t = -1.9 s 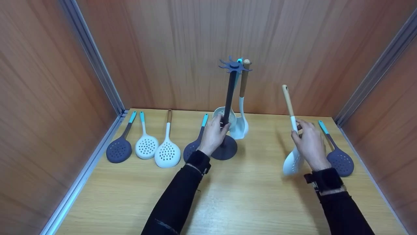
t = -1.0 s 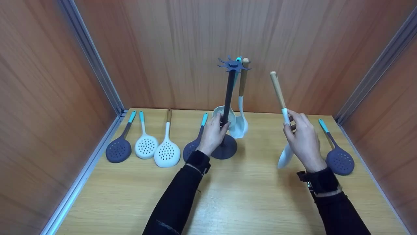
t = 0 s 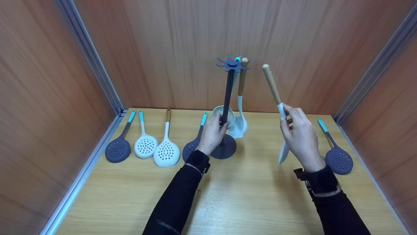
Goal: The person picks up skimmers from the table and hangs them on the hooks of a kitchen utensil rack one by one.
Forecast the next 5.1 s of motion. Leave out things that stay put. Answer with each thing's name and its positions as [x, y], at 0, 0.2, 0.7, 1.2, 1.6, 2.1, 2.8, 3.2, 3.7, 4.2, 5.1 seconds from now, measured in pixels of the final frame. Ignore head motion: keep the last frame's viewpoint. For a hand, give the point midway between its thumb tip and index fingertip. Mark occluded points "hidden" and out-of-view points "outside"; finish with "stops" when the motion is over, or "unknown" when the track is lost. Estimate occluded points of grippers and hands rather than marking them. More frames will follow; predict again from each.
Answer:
white skimmer with wooden handle: [282, 114] [281, 113] [278, 112] [273, 111] [270, 110] [268, 111] [263, 111] [259, 112] [255, 111] [251, 111] [247, 111]
right hand: [278, 112] [277, 112] [274, 111] [270, 110] [267, 108] [264, 109] [259, 111] [255, 113] [250, 114] [247, 114] [243, 113]

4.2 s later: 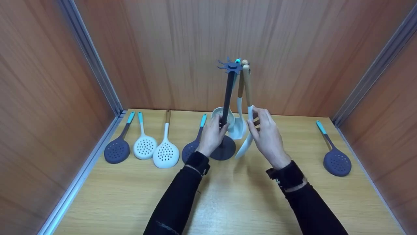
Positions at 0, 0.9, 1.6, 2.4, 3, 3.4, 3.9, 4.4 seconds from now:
right hand: [246, 115] [242, 115] [245, 116] [267, 118] [280, 119] [285, 120] [291, 123] [298, 126]

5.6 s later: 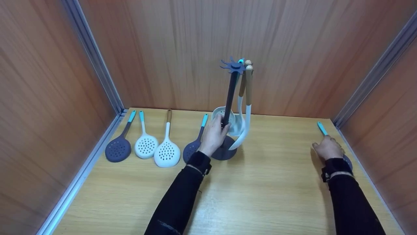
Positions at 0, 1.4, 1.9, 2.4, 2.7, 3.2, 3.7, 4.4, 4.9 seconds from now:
dark gray skimmer with turquoise handle: [334, 148] [334, 147] [324, 146] [319, 146] [318, 145] [316, 143] [314, 140] [307, 132] [303, 128]
right hand: [317, 142] [320, 144] [316, 144] [311, 147] [313, 146] [312, 146] [310, 139] [302, 132] [298, 126]

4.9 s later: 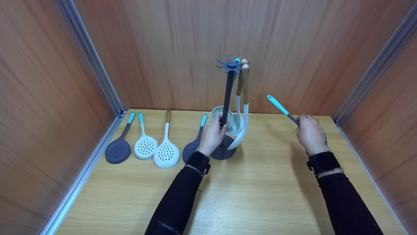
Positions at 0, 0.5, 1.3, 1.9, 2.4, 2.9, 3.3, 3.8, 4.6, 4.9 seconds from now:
dark gray skimmer with turquoise handle: [301, 126] [297, 121] [294, 114] [292, 109] [288, 108] [281, 109] [275, 111] [272, 112] [269, 113] [266, 114]
right hand: [297, 124] [294, 120] [291, 113] [290, 110] [284, 109] [279, 111] [274, 112] [270, 114] [267, 115] [263, 117]

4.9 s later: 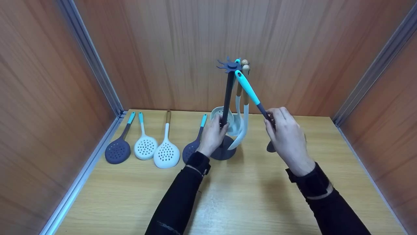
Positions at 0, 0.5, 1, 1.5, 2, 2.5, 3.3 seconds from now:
dark gray skimmer with turquoise handle: [266, 115] [259, 117] [252, 117] [246, 119] [240, 120] [236, 119] [236, 118]
right hand: [263, 117] [256, 120] [250, 122] [244, 125] [237, 127] [232, 128] [233, 128]

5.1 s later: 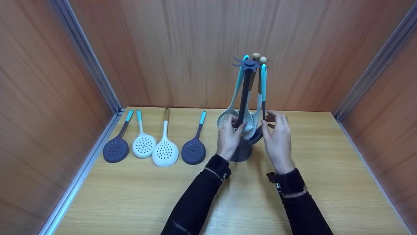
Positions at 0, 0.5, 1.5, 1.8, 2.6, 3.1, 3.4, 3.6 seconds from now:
dark gray skimmer with turquoise handle: [264, 110] [265, 109] [267, 107] [269, 104] stops
left hand: [240, 122] [240, 122] [236, 125] [232, 125] [208, 115] [203, 118] [200, 120] [198, 123]
right hand: [263, 117] [252, 121] [241, 115] stops

